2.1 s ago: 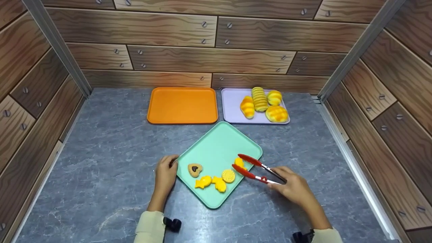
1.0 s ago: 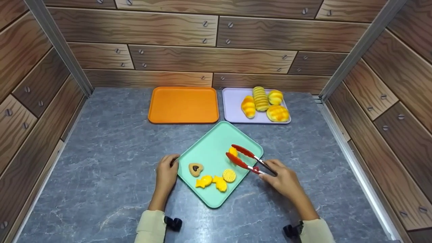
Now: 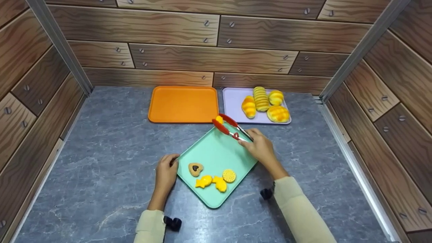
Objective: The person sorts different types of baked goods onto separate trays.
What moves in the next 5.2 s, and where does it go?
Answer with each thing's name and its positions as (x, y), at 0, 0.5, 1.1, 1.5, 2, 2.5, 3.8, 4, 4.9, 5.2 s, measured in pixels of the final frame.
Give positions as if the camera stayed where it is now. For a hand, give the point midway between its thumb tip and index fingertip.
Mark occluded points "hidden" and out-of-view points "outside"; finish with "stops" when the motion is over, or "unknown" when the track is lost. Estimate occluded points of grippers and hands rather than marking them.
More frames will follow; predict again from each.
red-tipped metal tongs: (232, 129) (227, 121) (220, 116) (220, 116) (231, 131) (247, 151) (253, 173) (253, 171) (246, 165) (246, 166)
yellow fish-shaped cookie: (219, 120) (216, 113) (211, 110) stops
round yellow cracker: (229, 175) (229, 175) (229, 175) (229, 175) (229, 175) (229, 175) (231, 172) (233, 168) (228, 156) (226, 156)
right hand: (247, 139) (240, 131) (233, 127) (234, 128) (245, 141) (262, 161) (268, 178) (268, 176) (262, 172) (261, 173)

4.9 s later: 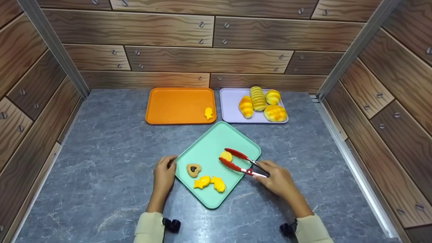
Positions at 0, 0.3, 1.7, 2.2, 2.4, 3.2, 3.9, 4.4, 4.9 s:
red-tipped metal tongs: (244, 165) (244, 166) (236, 145) (223, 133) (219, 128) (209, 119) (208, 118) (219, 136) (218, 158)
round yellow cracker: (225, 157) (223, 156) (217, 135) (208, 123) (204, 118) (197, 112) stops
right hand: (260, 171) (259, 172) (250, 154) (239, 142) (233, 138) (223, 129) (223, 129) (232, 144) (233, 164)

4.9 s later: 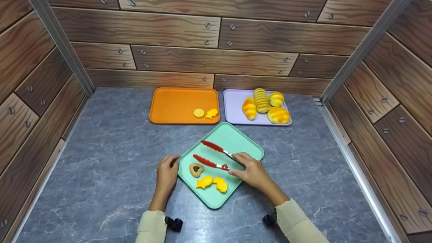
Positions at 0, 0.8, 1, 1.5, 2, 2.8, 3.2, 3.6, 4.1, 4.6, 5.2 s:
red-tipped metal tongs: (221, 159) (217, 165) (219, 163) (222, 164) (225, 162) (225, 159) (222, 153) (217, 145) (218, 124) (218, 113) (217, 113)
brown heart-shaped cookie: (196, 169) (196, 165) (199, 162) (199, 161) (201, 157) (201, 151) (198, 144) (196, 134) (203, 114) (207, 102) (205, 106)
right hand: (235, 165) (233, 169) (234, 167) (237, 167) (241, 167) (240, 165) (238, 160) (232, 152) (232, 134) (231, 124) (229, 125)

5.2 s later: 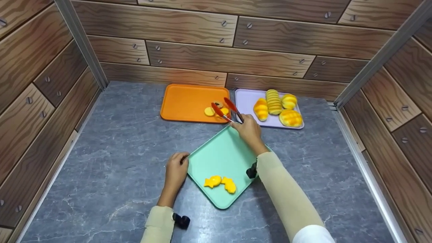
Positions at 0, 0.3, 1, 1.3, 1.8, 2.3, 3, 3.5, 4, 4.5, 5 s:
red-tipped metal tongs: (228, 112) (231, 115) (238, 149) (240, 165) (242, 180) (240, 183) (240, 182) (241, 178) (241, 173) (240, 162) (236, 156)
yellow fish-shaped cookie: (213, 182) (213, 182) (213, 182) (213, 182) (213, 182) (213, 180) (213, 177) (215, 172) (215, 165) (217, 152) (214, 144)
right hand: (240, 125) (243, 127) (251, 158) (254, 171) (257, 183) (255, 186) (255, 186) (257, 183) (256, 179) (255, 170) (251, 164)

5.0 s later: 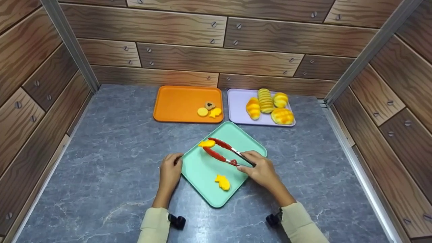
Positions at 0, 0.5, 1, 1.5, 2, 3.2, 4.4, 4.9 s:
red-tipped metal tongs: (229, 155) (224, 140) (214, 127) (208, 125) (203, 122) (228, 146) (241, 189) (239, 190)
yellow fish-shaped cookie: (207, 144) (204, 128) (198, 116) (195, 115) (191, 113) stops
right hand: (244, 162) (238, 150) (228, 138) (221, 134) (216, 131) (241, 155) (256, 198) (254, 199)

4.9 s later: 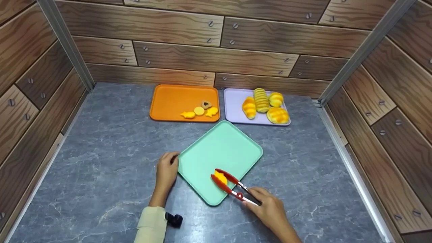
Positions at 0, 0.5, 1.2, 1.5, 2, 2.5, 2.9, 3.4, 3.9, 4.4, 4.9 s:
red-tipped metal tongs: (236, 188) (233, 184) (232, 171) (230, 164) (224, 151) (217, 133) (208, 121) (199, 111) (197, 107) (193, 108) (199, 106)
yellow fish-shaped cookie: (220, 178) (218, 174) (218, 161) (216, 154) (211, 141) (206, 124) (199, 113) (193, 104) (192, 101) (188, 104) (186, 106)
right hand: (251, 197) (248, 193) (246, 180) (243, 173) (237, 160) (230, 143) (221, 131) (212, 125) (208, 120) (204, 120) (212, 118)

